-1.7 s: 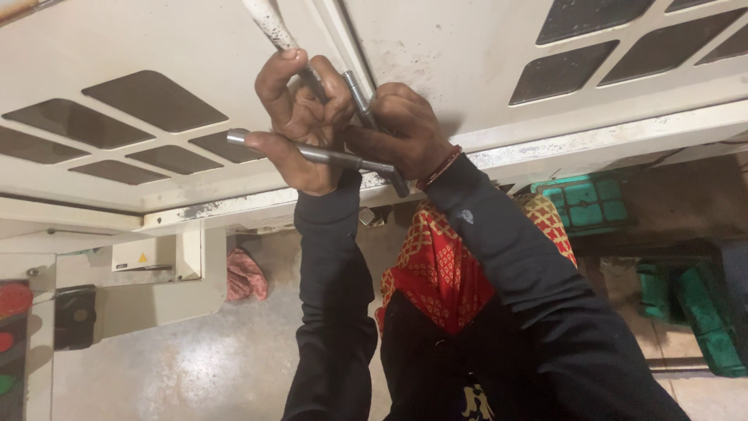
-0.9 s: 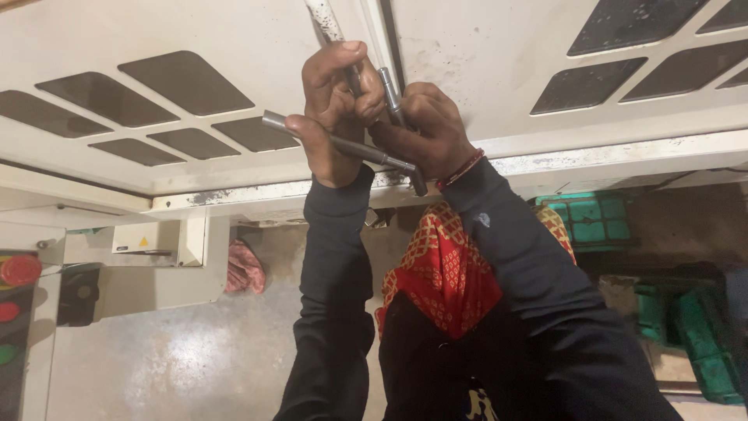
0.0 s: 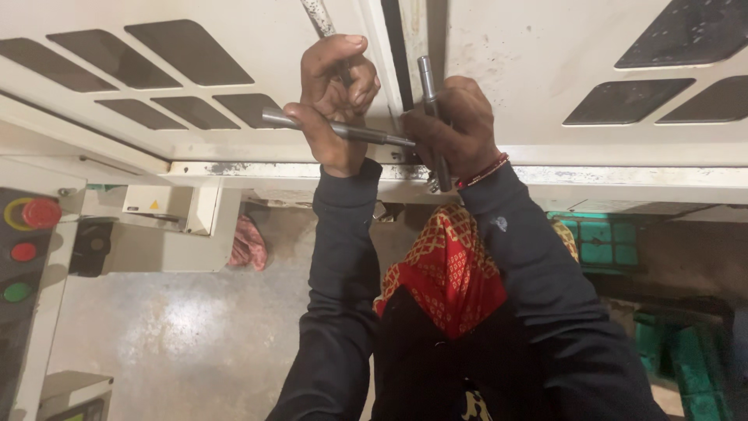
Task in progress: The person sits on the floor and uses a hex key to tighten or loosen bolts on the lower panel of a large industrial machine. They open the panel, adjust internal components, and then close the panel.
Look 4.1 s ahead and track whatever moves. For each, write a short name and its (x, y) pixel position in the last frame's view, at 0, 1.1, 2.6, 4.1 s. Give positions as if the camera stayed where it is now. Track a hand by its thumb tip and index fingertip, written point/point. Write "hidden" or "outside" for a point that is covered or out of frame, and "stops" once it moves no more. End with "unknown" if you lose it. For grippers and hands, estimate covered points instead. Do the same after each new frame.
left hand: (280, 113)/(356, 52) (269, 122)/(353, 66) (272, 120)/(359, 68) (279, 122)/(376, 85)

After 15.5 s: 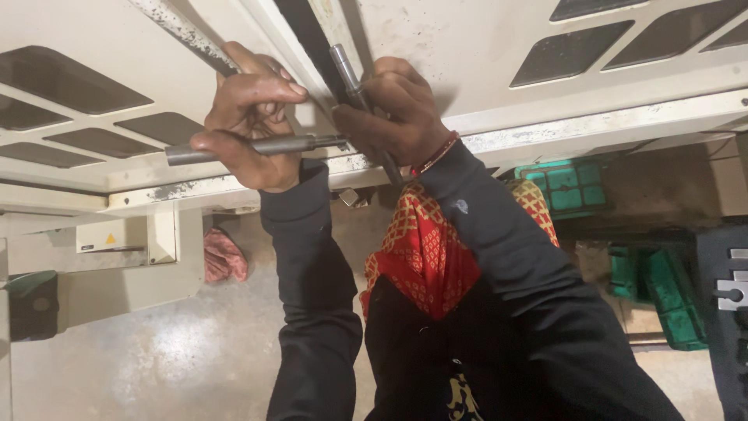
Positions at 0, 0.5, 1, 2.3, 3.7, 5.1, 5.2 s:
stepped steel shaft: (367, 115) (369, 116) (370, 115) (371, 114) (358, 119) (335, 116) (336, 116)
cream sliding machine door with handle: (154, 102) (152, 100) (152, 100) (148, 103) (162, 101) (186, 89) (187, 91)
left hand: (189, 147)/(286, 96) (189, 150)/(289, 93) (189, 148)/(294, 93) (190, 145)/(301, 92) (185, 153)/(281, 99) (187, 147)/(255, 94) (188, 145)/(256, 95)
right hand: (340, 120)/(337, 114) (345, 122)/(338, 114) (344, 117)/(338, 112) (344, 114)/(339, 110) (334, 126)/(330, 114) (319, 131)/(309, 116) (320, 131)/(310, 116)

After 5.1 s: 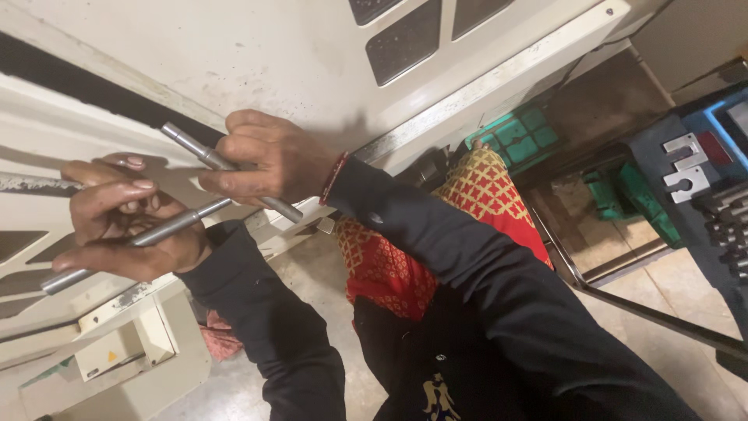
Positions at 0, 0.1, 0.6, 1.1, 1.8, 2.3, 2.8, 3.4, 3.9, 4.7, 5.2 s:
stepped steel shaft: (231, 172) (233, 171) (235, 171) (236, 170) (239, 169) (239, 170) (239, 169) (243, 167) stops
cream sliding machine door with handle: (49, 213) (50, 214) (50, 219) (48, 226) (46, 230) (46, 229) (44, 232) (35, 235) stops
left hand: (75, 265)/(128, 188) (75, 264)/(130, 188) (79, 265)/(135, 189) (80, 265)/(139, 187) (71, 270)/(144, 186) (73, 269)/(146, 186) (77, 265)/(148, 185) (71, 265)/(153, 185) stops

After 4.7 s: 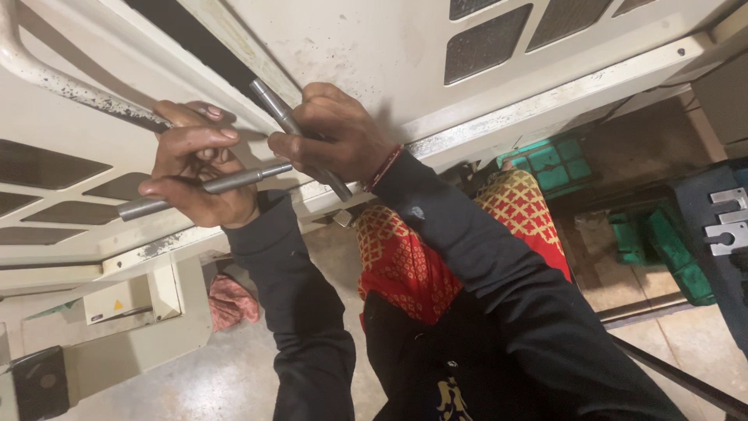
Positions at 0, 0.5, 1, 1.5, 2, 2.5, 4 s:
stepped steel shaft: (207, 188) (206, 187) (205, 189) (199, 191) (196, 194) (196, 190) (167, 200)
cream sliding machine door with handle: (112, 166) (108, 167) (110, 167) (114, 167) (113, 166) (110, 167) (56, 186)
left hand: (136, 197)/(221, 139) (138, 195)/(224, 138) (137, 198)/(222, 140) (138, 198)/(216, 140) (137, 203)/(207, 142) (135, 199)/(220, 146) (104, 203)/(175, 148)

